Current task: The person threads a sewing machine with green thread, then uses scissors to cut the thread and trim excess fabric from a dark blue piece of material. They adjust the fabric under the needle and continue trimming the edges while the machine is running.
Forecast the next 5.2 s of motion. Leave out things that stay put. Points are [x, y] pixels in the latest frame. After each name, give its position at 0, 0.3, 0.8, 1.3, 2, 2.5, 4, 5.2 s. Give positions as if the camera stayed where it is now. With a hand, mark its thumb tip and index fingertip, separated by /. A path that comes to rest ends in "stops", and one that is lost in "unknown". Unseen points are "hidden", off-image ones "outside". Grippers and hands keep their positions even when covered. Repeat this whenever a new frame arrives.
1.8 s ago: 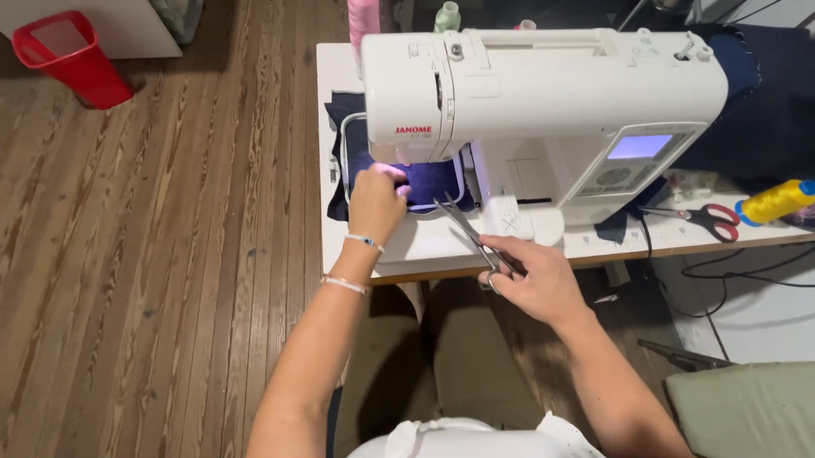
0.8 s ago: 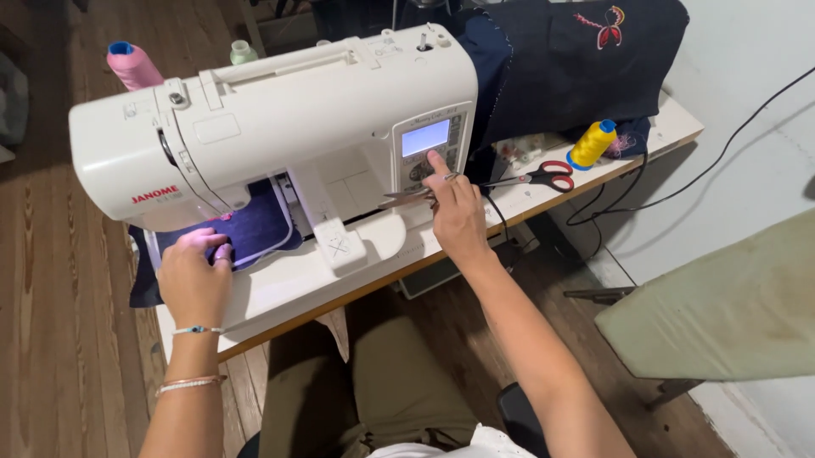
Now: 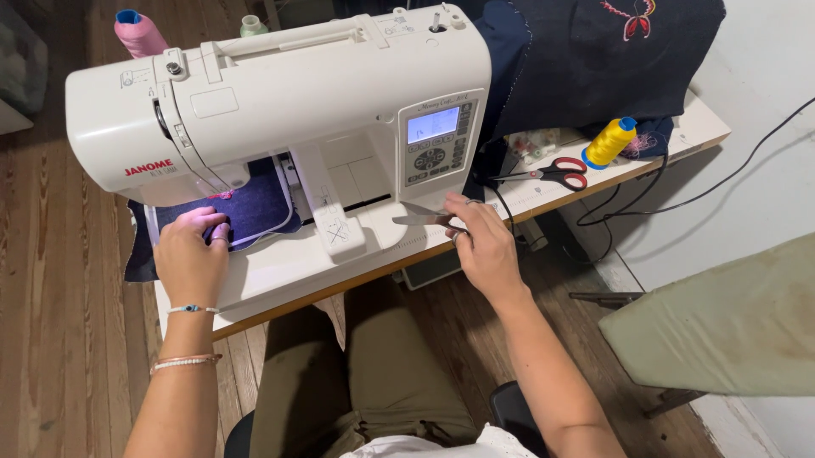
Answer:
silver metal scissors: [433, 220] [420, 216] [454, 235] [370, 207] [340, 188] [340, 188] [340, 188] [355, 202]
olive green thread spool: hidden hidden hidden hidden [269, 59] [269, 59] outside [219, 447]
left hand: [223, 226]/[224, 220] [224, 227]/[225, 220] [228, 231]/[226, 222] [229, 234]/[228, 226] [0, 129]/[16, 118] outside [172, 3]/outside [212, 437]/[249, 384]
right hand: [452, 222]/[443, 206] [457, 219]/[439, 204] [469, 272]/[467, 253] [393, 233]/[392, 230] [397, 146]/[395, 140] [425, 94]/[403, 96] [321, 64]/outside [375, 229]/[375, 207]

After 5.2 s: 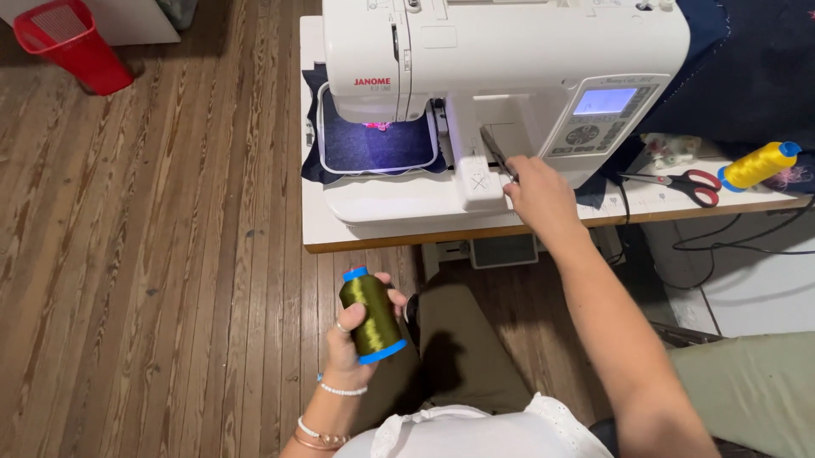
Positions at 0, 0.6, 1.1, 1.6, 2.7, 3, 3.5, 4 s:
silver metal scissors: [499, 155] [513, 178] [480, 148] [429, 139] [508, 154] [515, 153] stops
olive green thread spool: [371, 317] [390, 172] [377, 162] [376, 170] [418, 193] [454, 200] [504, 259] [555, 226]
left hand: [363, 309]/[385, 282] [407, 184]/[383, 126] [394, 172]/[379, 143] [398, 178]/[382, 136] [443, 198]/[430, 156] [466, 191]/[458, 156] [491, 241]/[503, 211] [543, 255]/[545, 199]
right hand: [508, 186]/[511, 165] [535, 211]/[533, 188] [515, 176]/[497, 157] [459, 163]/[446, 142] [522, 184]/[524, 185] [492, 231]/[467, 171] [522, 238]/[516, 250] [564, 236]/[579, 242]

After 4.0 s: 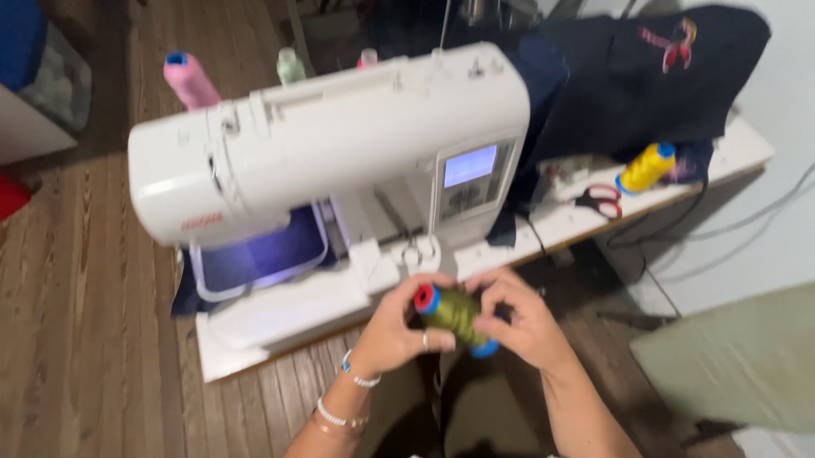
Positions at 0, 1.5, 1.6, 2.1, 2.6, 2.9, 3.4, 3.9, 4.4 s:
olive green thread spool: [455, 318] [642, 166] [636, 135] outside [409, 84] hidden hidden hidden hidden
red thread spool: hidden hidden hidden [376, 24] [233, 4] [215, 2] outside outside [5, 304]
left hand: [455, 346]/[446, 279] [394, 128]/[433, 124] [407, 139]/[423, 136] [358, 34]/[387, 11] [209, 36]/outside [199, 36]/outside outside [41, 36]/outside [31, 360]/outside
right hand: [471, 321]/[489, 320] [665, 158]/[631, 144] [655, 135]/[636, 112] [482, 29]/outside [428, 95]/[406, 80] [414, 111]/[406, 103] unknown

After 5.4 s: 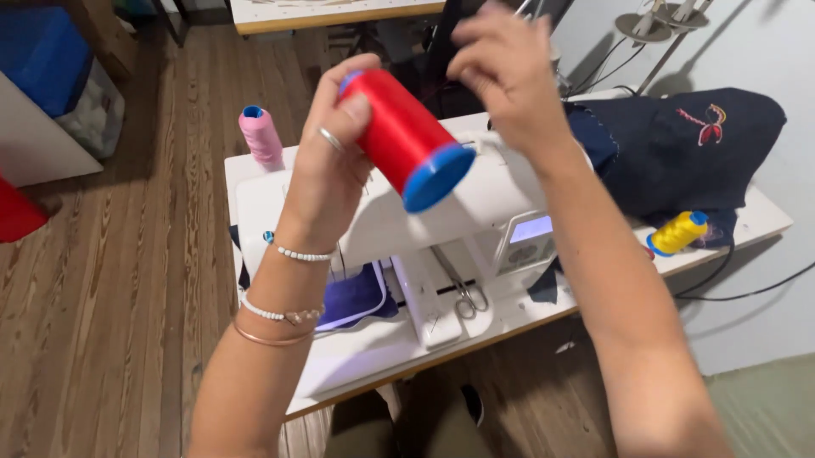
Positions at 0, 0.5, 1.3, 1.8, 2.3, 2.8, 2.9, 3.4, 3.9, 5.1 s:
red thread spool: [402, 137] [246, 244] outside outside [335, 417] [433, 441] [468, 402] [603, 383] [619, 275] [608, 250]
left hand: [361, 107]/[372, 64] [45, 146]/[116, 93] outside outside outside/[291, 431] [424, 457]/[410, 405] [461, 429]/[436, 384] [602, 391]/[610, 339] [489, 420]/[488, 375] unknown
right hand: [463, 68]/[458, 68] [518, 17]/[523, 37] outside/[61, 325] [273, 356]/[267, 367] outside [473, 401]/[472, 409] [482, 420]/[475, 426] [629, 399]/[593, 337] [593, 281]/[627, 258] [500, 164]/[469, 148]

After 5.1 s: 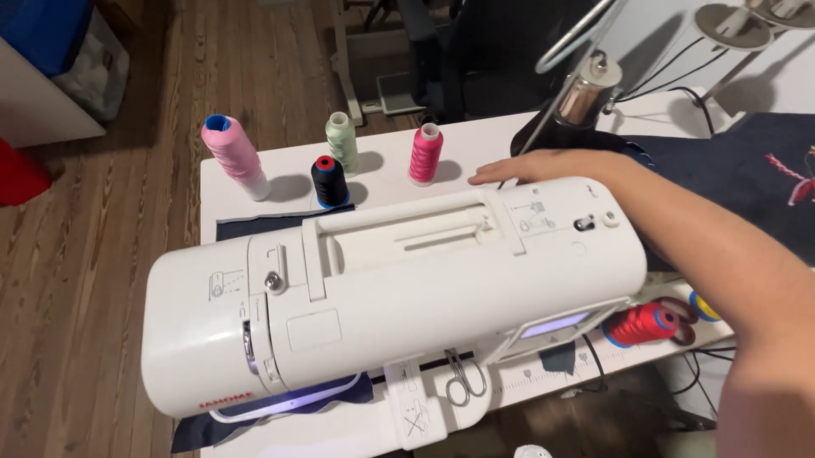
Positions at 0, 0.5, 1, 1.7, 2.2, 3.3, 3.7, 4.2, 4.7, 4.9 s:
olive green thread spool: hidden hidden [453, 107] outside [485, 157] [456, 78] [434, 84] [476, 184] [497, 188] [497, 188]
right hand: [518, 204]/[483, 177] [485, 231]/[452, 210] [476, 103]/[462, 56] [431, 142]/[385, 114] [646, 129]/[626, 149] [463, 163]/[437, 132] [558, 133]/[553, 144] [522, 178]/[523, 185] [546, 128]/[542, 137] [545, 109]/[537, 118]

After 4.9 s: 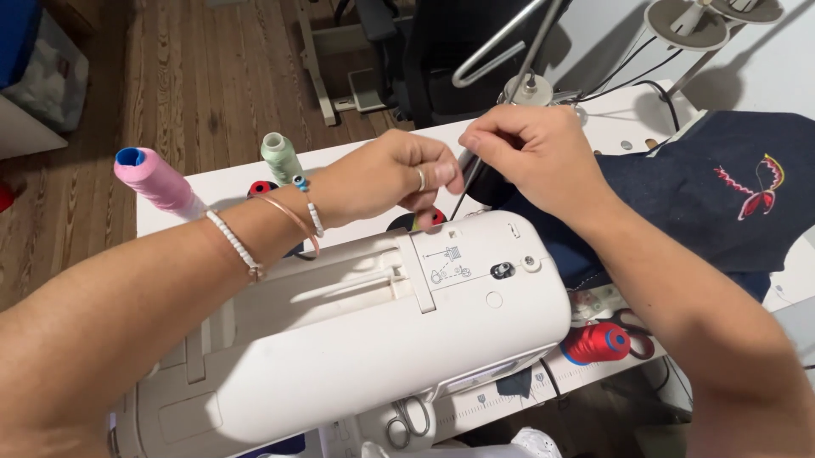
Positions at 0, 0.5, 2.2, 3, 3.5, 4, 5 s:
left hand: [453, 167]/[458, 194] [392, 63]/[407, 75] [240, 292]/[198, 313] [87, 448]/outside outside [251, 408]/[254, 402] [104, 421]/[64, 455]
right hand: [468, 140]/[460, 150] [439, 179]/[431, 150] [246, 271]/[220, 226] [191, 393]/[199, 399] [198, 346]/[273, 377] [191, 359]/[277, 394] [214, 364]/[217, 364]

